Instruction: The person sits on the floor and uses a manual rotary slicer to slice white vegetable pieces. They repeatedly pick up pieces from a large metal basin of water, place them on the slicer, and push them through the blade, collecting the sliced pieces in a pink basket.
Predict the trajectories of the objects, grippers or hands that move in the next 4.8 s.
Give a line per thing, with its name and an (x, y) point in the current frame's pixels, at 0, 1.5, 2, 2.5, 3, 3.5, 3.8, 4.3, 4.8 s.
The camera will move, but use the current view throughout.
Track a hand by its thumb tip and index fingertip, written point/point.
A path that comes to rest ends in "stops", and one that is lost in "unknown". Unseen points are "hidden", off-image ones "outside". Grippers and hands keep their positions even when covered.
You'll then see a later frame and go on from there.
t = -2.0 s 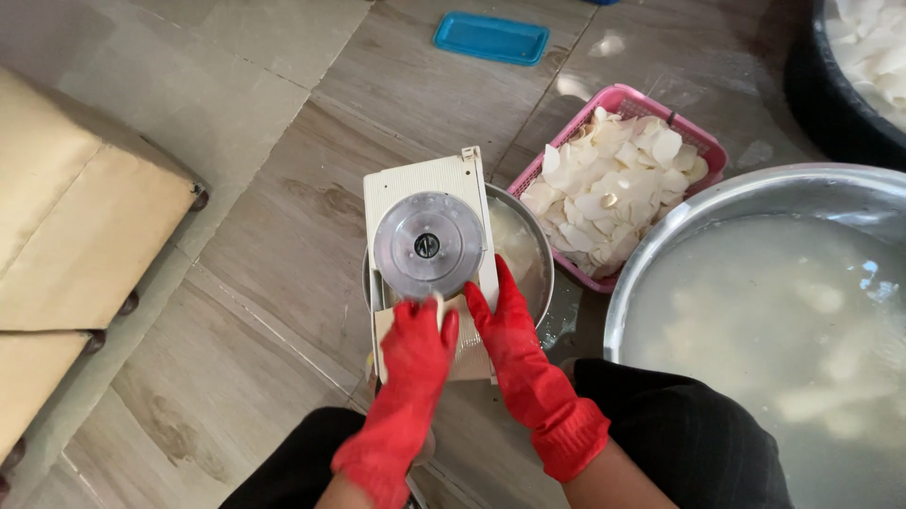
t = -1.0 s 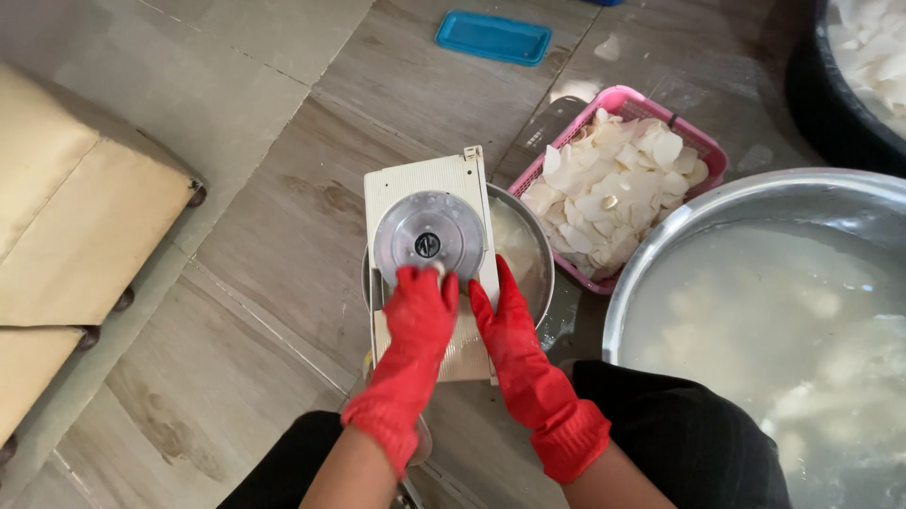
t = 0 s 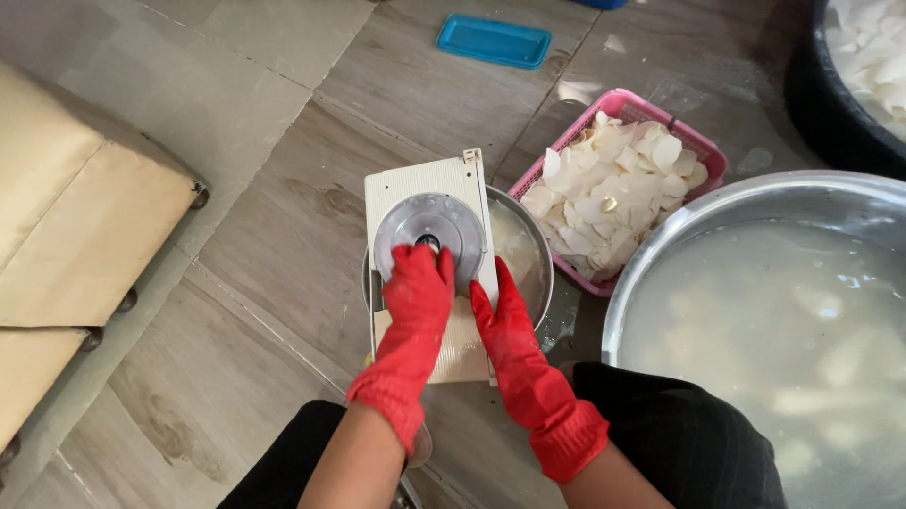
cream slicer with round metal blade: (430, 266) (435, 264) (430, 265) (431, 266) (430, 267) (428, 269) (430, 275) (416, 282) (416, 275)
left hand: (445, 261)/(437, 272) (450, 261)/(437, 272) (444, 270)/(435, 286) (443, 282)/(434, 301) (447, 294)/(434, 308) (444, 301)/(435, 319) (441, 249)/(431, 261) (421, 281)/(406, 273) (425, 275)/(409, 266)
right hand: (477, 281)/(499, 257) (482, 282)/(500, 260) (496, 273)/(499, 253) (483, 278)/(498, 256) (493, 273)/(498, 256) (501, 272)/(506, 255) (489, 276)/(499, 260) (481, 317)/(474, 288) (491, 248)/(459, 259)

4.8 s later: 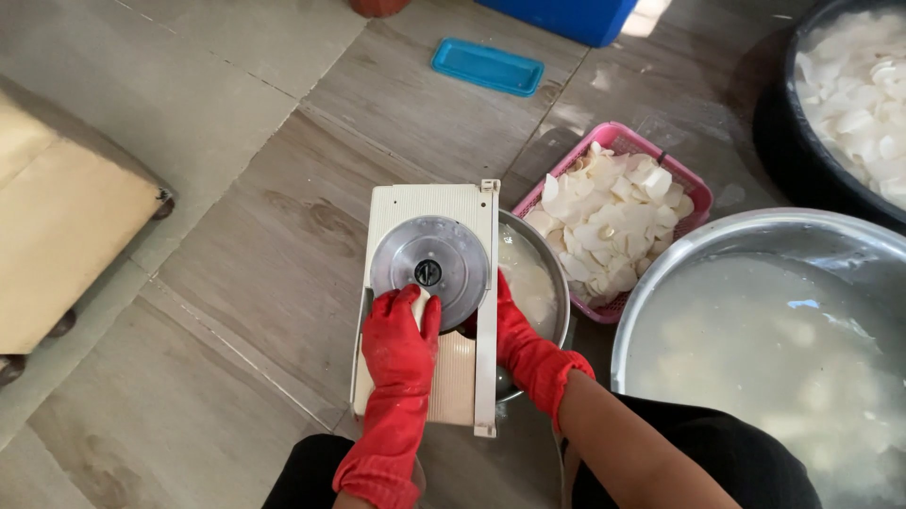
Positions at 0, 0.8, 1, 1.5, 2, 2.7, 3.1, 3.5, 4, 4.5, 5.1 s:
cream slicer with round metal blade: (428, 301) (429, 299) (429, 301) (427, 301) (427, 302) (449, 307) (449, 307) (454, 303) (455, 303) (458, 306) (456, 299)
peeled white vegetable piece: (420, 304) (422, 304) (422, 307) (422, 305) (420, 299) (450, 352) (455, 344) (458, 351) (453, 294) (456, 300) (461, 342)
left hand: (437, 301)/(420, 292) (439, 302)/(421, 291) (437, 303)/(420, 291) (439, 299)/(420, 288) (428, 300)/(418, 289) (405, 331)/(393, 306) (442, 341)/(432, 300) (445, 348)/(440, 302) (450, 288)/(440, 252) (444, 295)/(438, 262) (446, 342)/(439, 289)
right hand: (500, 274)/(462, 284) (490, 284)/(497, 286) (491, 283)/(502, 272) (507, 297)/(516, 289) (532, 299)/(535, 292) (479, 339)/(525, 305) (479, 317)/(527, 287) (482, 313)/(528, 282) stops

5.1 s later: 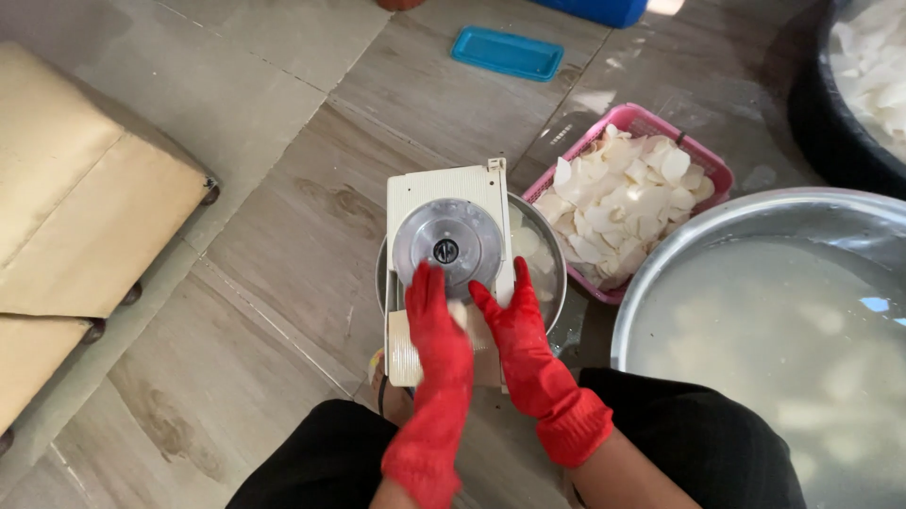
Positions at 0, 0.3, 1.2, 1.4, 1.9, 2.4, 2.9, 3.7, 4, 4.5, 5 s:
peeled white vegetable piece: (457, 314) (457, 274) hidden hidden hidden hidden hidden (460, 276) hidden hidden hidden
left hand: (444, 314)/(436, 264) (442, 273)/(432, 234) (461, 273)/(441, 242) (469, 310)/(453, 275) (466, 316)/(452, 280) (467, 313)/(453, 276) (461, 301)/(442, 270) (453, 251)/(442, 228) (470, 267)/(461, 233) (454, 250)/(436, 226) (456, 260)/(436, 231)

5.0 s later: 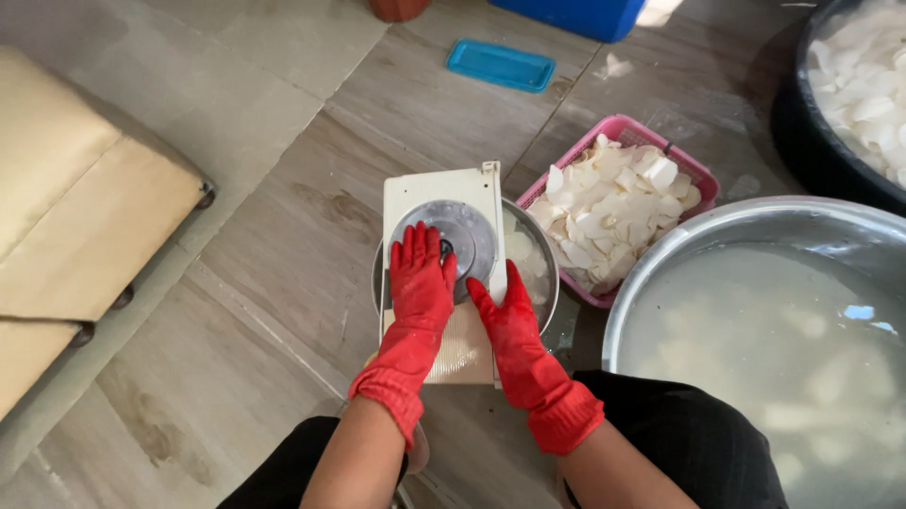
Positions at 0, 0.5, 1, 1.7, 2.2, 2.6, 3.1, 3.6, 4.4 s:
left hand: (455, 265)/(435, 237) (460, 274)/(441, 245) (462, 277)/(442, 248) (470, 281)/(454, 245) (469, 285)/(461, 247) (469, 276)/(460, 241) (462, 274)/(447, 239) (456, 262)/(442, 229) (467, 289)/(453, 253)

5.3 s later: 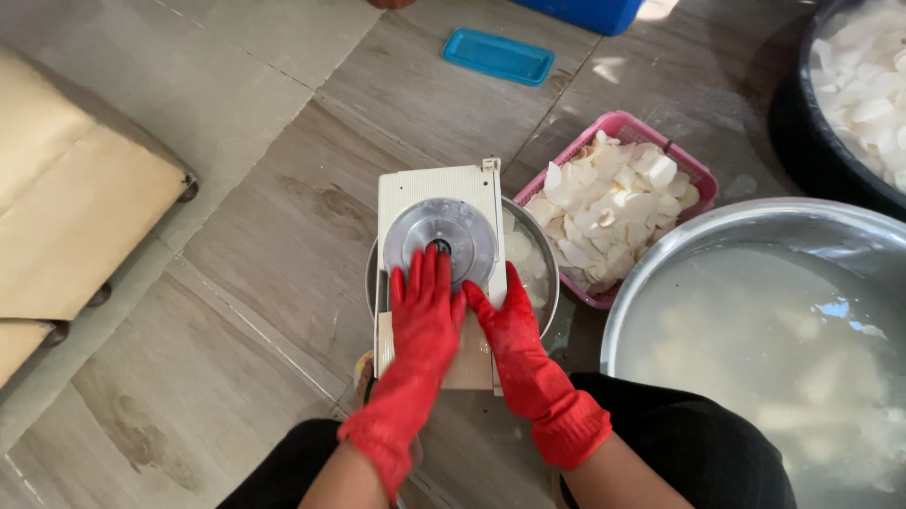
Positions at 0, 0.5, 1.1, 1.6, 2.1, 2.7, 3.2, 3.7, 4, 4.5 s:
left hand: (465, 290)/(447, 253) (465, 281)/(444, 242) (454, 245)/(435, 212) (456, 250)/(440, 216) (458, 257)/(442, 222) (473, 293)/(454, 256) (471, 304)/(450, 265) (440, 260)/(440, 232) (472, 371)/(462, 329) (442, 378)/(457, 350)
right hand: (468, 282)/(511, 267) (467, 283)/(509, 265) (472, 277)/(511, 262) (474, 278)/(511, 265) (473, 277)/(511, 265) (478, 275)/(514, 263) (476, 279)/(512, 266) (476, 273)/(512, 262) (492, 274)/(539, 255) (747, 353)/(753, 330)

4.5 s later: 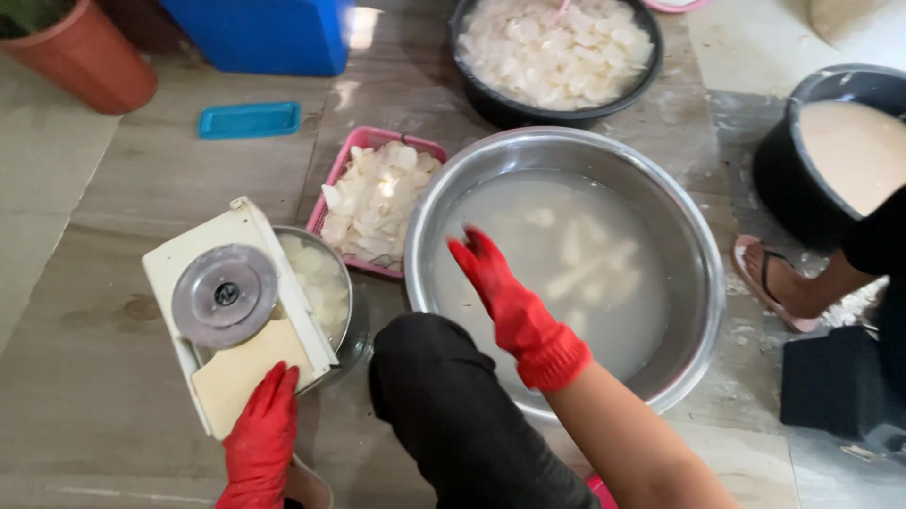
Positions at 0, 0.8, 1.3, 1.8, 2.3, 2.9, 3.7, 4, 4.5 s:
left hand: (289, 402)/(288, 369) (282, 304)/(290, 292) (245, 414)/(274, 407) (245, 466)/(291, 402) (265, 447)/(299, 438) (235, 390)/(261, 382) (279, 323)/(247, 307) (278, 328)/(245, 311) (273, 330)/(248, 313)
right hand: (451, 242)/(467, 229) (572, 395)/(583, 381) (563, 407)/(575, 384) (565, 393)/(580, 373) (565, 402)/(578, 381) (557, 375)/(575, 361) (545, 333)/(567, 316) (498, 328)/(510, 313) (487, 257)/(485, 255)

